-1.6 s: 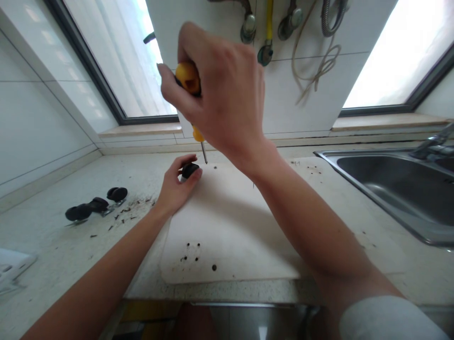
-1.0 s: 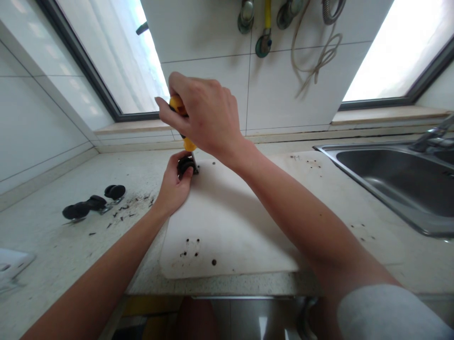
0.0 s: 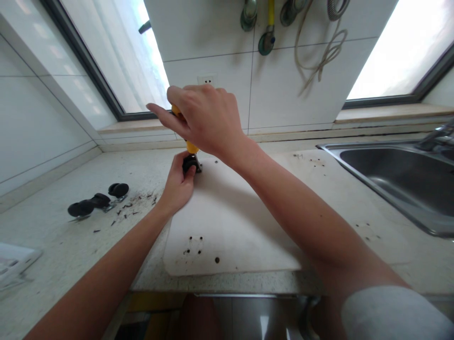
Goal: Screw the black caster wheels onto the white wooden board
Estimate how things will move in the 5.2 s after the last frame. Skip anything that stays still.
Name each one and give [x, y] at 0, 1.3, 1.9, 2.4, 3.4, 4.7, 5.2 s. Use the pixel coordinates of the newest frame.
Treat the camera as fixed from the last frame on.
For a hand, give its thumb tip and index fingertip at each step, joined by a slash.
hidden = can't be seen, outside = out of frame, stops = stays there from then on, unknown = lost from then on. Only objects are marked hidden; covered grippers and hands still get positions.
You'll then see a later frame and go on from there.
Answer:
right hand: [146, 103]/[179, 117] [164, 107]/[183, 114] [163, 116]/[174, 123] [174, 116]/[175, 109] [179, 116]/[157, 109] [177, 127]/[162, 113] [160, 131]/[173, 114]

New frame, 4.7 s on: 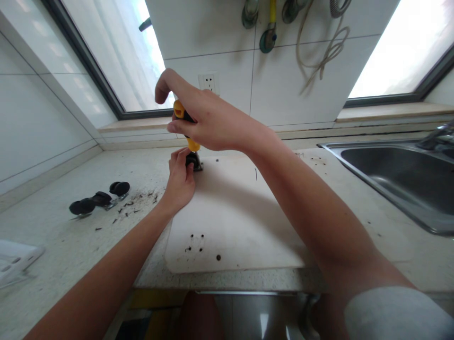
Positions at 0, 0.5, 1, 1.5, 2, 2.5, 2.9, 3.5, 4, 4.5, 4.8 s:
right hand: [178, 125]/[164, 111] [161, 129]/[175, 112] [181, 133]/[178, 123] [192, 131]/[188, 126] [175, 128]/[189, 118] [182, 126]/[178, 127] [191, 135]/[190, 123] [174, 130]/[181, 121] [183, 139]/[195, 125] [167, 141]/[192, 122] [160, 141]/[184, 118]

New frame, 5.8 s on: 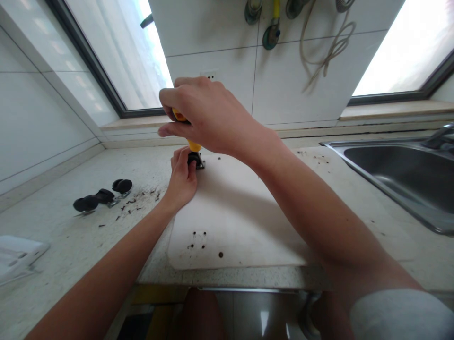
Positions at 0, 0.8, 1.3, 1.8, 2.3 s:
right hand: [165, 128]/[177, 128] [169, 119]/[187, 116] [164, 113]/[190, 109] [158, 119]/[179, 122] [155, 115]/[183, 121]

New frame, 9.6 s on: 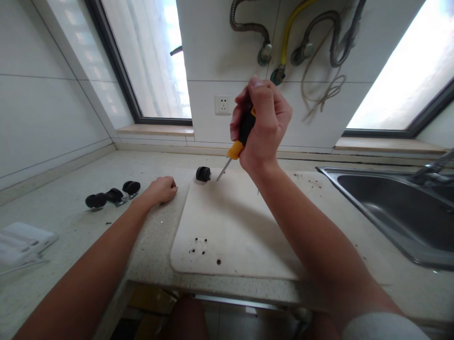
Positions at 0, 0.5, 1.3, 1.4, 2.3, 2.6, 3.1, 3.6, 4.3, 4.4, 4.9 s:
yellow and black screwdriver: [241, 137] [259, 130] [271, 122] [270, 122] [262, 127] [246, 134] [194, 146] [195, 150] [187, 147] [187, 148] [190, 150]
black screw: hidden [195, 163] [212, 168] [212, 168] [214, 165] [212, 168] [198, 177] hidden hidden hidden hidden
left hand: [174, 190]/[174, 192] [197, 166]/[196, 162] [213, 170]/[211, 165] [212, 170]/[210, 164] [213, 170]/[210, 162] [203, 175]/[205, 159] [209, 181]/[201, 160] stops
right hand: [272, 49]/[242, 105] [329, 28]/[272, 91] [365, 5]/[295, 78] [367, 2]/[294, 78] [332, 34]/[287, 79] [301, 54]/[264, 92] [164, 78]/[182, 124] [169, 98]/[183, 133] [148, 100]/[171, 134] [151, 104]/[172, 136] [159, 105]/[178, 135]

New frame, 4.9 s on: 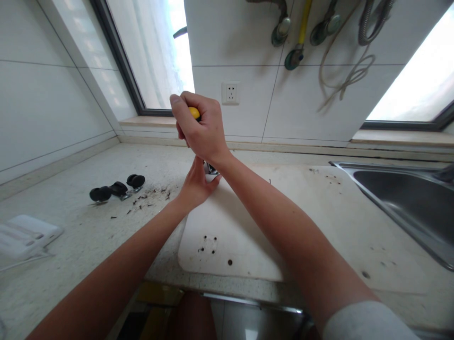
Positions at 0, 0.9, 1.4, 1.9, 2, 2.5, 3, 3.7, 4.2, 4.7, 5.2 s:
yellow and black screwdriver: [200, 139] [197, 142] [199, 142] [193, 145] [193, 143] [193, 140] [195, 144] [199, 148] [204, 146] stops
right hand: [164, 83]/[185, 122] [167, 84]/[185, 129] [168, 82]/[187, 127] [167, 92]/[175, 133] [167, 94]/[170, 127] [147, 120]/[180, 125] [180, 126]/[182, 122] [189, 136]/[188, 127] [188, 141]/[192, 131] [192, 145]/[189, 134] [191, 148]/[183, 139]

